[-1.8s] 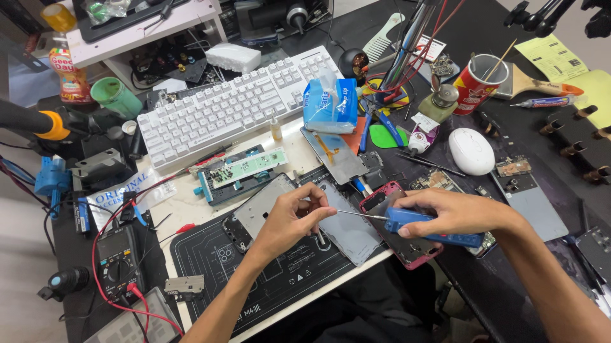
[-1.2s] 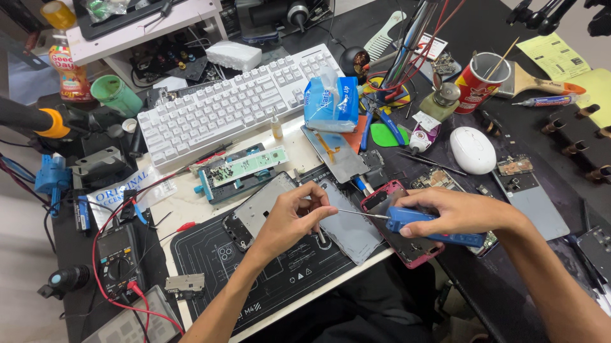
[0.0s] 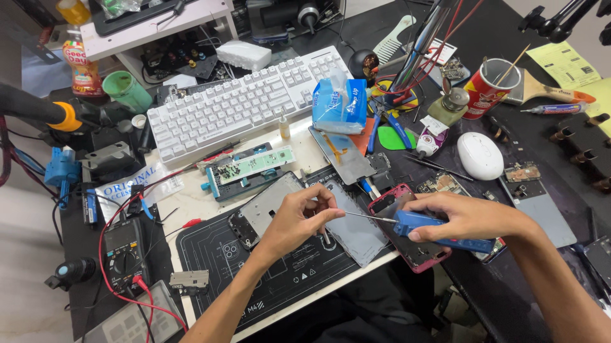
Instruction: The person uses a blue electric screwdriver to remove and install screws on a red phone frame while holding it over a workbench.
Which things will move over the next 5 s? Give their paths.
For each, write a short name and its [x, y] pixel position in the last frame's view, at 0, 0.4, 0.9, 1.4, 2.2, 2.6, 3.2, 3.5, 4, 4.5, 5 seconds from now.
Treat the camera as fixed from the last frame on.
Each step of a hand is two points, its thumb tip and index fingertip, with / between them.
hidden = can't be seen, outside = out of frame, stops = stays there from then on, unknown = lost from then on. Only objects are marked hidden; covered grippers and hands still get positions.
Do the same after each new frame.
red phone frame: [410, 228] [410, 227] [410, 228] [410, 228] [409, 228] [409, 228] [409, 230] [409, 229] [408, 230] [407, 231] [422, 234]
left hand: [342, 214]/[333, 213] [341, 214]/[334, 214] [342, 215]/[335, 215] [342, 215]/[335, 214] [342, 215]/[335, 214] [341, 215]/[334, 214] [341, 215]/[334, 215] [341, 216]/[333, 214] [341, 216]/[333, 214] [338, 216]/[330, 212] [344, 235]/[333, 234]
right hand: [410, 239]/[397, 224] [412, 238]/[401, 224] [411, 239]/[403, 227] [412, 240]/[401, 222] [408, 239]/[398, 225] [412, 239]/[401, 224] [410, 240]/[396, 222] [414, 239]/[399, 223] [411, 240]/[401, 221] [411, 241]/[400, 222] [430, 252]/[409, 222]

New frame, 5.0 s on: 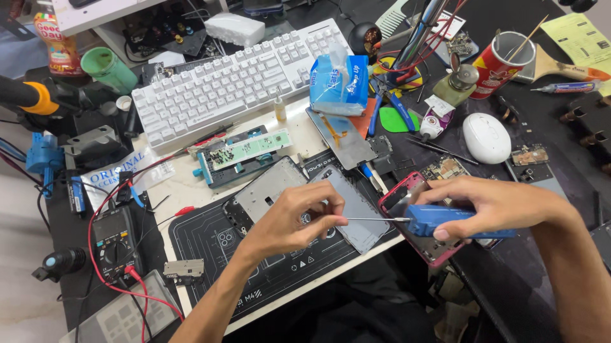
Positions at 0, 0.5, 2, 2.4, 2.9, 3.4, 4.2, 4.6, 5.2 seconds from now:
blue electric screwdriver: [453, 221] [472, 231] [518, 208] [523, 211] [529, 223] [580, 208] [499, 208] [465, 208] [454, 203]
red phone frame: [424, 219] [448, 226] [484, 207] [490, 208] [501, 214] [541, 200] [472, 196] [445, 197] [435, 194]
left hand: [344, 222]/[333, 220] [358, 246]/[351, 238] [410, 199]/[404, 191] [415, 207]/[406, 199] [430, 235]/[420, 222] [420, 215]/[405, 208] [383, 191]/[387, 179] [356, 180]/[357, 168] [351, 179]/[350, 167]
right hand: [433, 238]/[411, 207] [484, 253]/[453, 238] [510, 224]/[479, 205] [520, 230]/[487, 209] [545, 250]/[498, 221] [569, 229]/[531, 204] [480, 222]/[465, 200] [448, 219]/[439, 196] [435, 215]/[437, 195]

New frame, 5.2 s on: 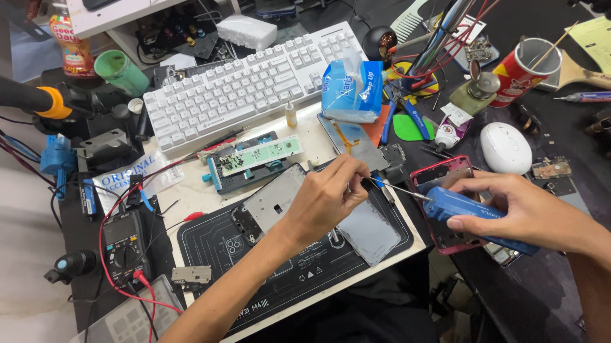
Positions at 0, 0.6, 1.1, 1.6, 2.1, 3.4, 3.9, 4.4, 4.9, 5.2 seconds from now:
blue electric screwdriver: [470, 214] [474, 221] [474, 221] [488, 226] [501, 241] [520, 233] [600, 221] [566, 210] [504, 213] [425, 219]
red phone frame: [450, 204] [452, 211] [453, 211] [463, 219] [475, 231] [490, 222] [564, 209] [532, 198] [467, 203] [378, 216]
left hand: [363, 188]/[362, 175] [373, 193]/[367, 187] [370, 196]/[361, 192] [376, 217]/[364, 208] [375, 243]/[376, 239] [381, 220]/[396, 213] [376, 212]/[381, 208] [392, 193]/[402, 190] [396, 179]/[426, 177] [332, 183]/[382, 178]
right hand: [450, 226]/[452, 204] [455, 233]/[451, 212] [458, 232]/[450, 209] [483, 248]/[463, 224] [516, 261]/[478, 235] [520, 254]/[490, 228] [591, 244]/[555, 214] [556, 230]/[534, 202] [505, 219]/[476, 202] [422, 186]/[385, 207]

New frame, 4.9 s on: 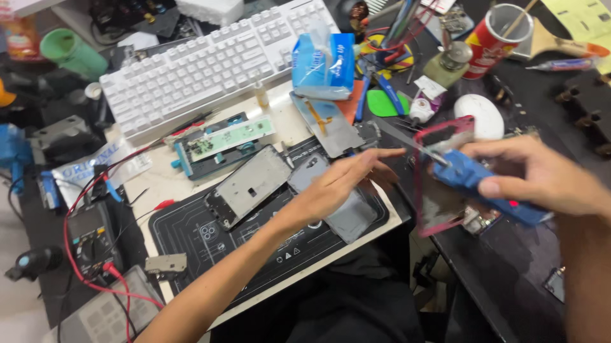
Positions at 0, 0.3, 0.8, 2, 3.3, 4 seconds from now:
blue electric screwdriver: [482, 185] [405, 194] [370, 181] [301, 230] stops
red phone frame: [446, 176] [357, 193] [276, 178] [242, 186] stops
left hand: [374, 155]/[405, 152] [309, 161]/[361, 155] [249, 156]/[296, 157] [263, 171]/[259, 156] [267, 174]/[244, 144] [265, 174]/[229, 138]
right hand: [482, 191]/[455, 175] [401, 160]/[365, 184] [358, 185]/[349, 172] [285, 221]/[290, 219] [280, 223]/[290, 218] [281, 230]/[290, 219]

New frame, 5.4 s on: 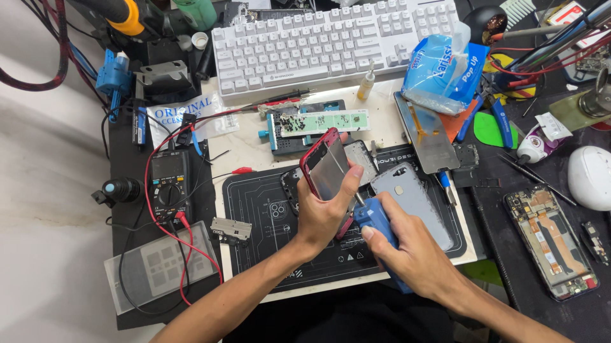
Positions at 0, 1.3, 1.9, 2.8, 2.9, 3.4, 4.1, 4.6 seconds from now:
blue electric screwdriver: [379, 235] [373, 233] [373, 235] [369, 234] [368, 235] [366, 237] stops
right hand: [365, 230]/[366, 213] [359, 237]/[363, 220] [361, 243]/[360, 219] [357, 241]/[363, 222] [355, 244]/[360, 220] [356, 247]/[358, 221] [355, 247]/[359, 226] [354, 253]/[357, 229]

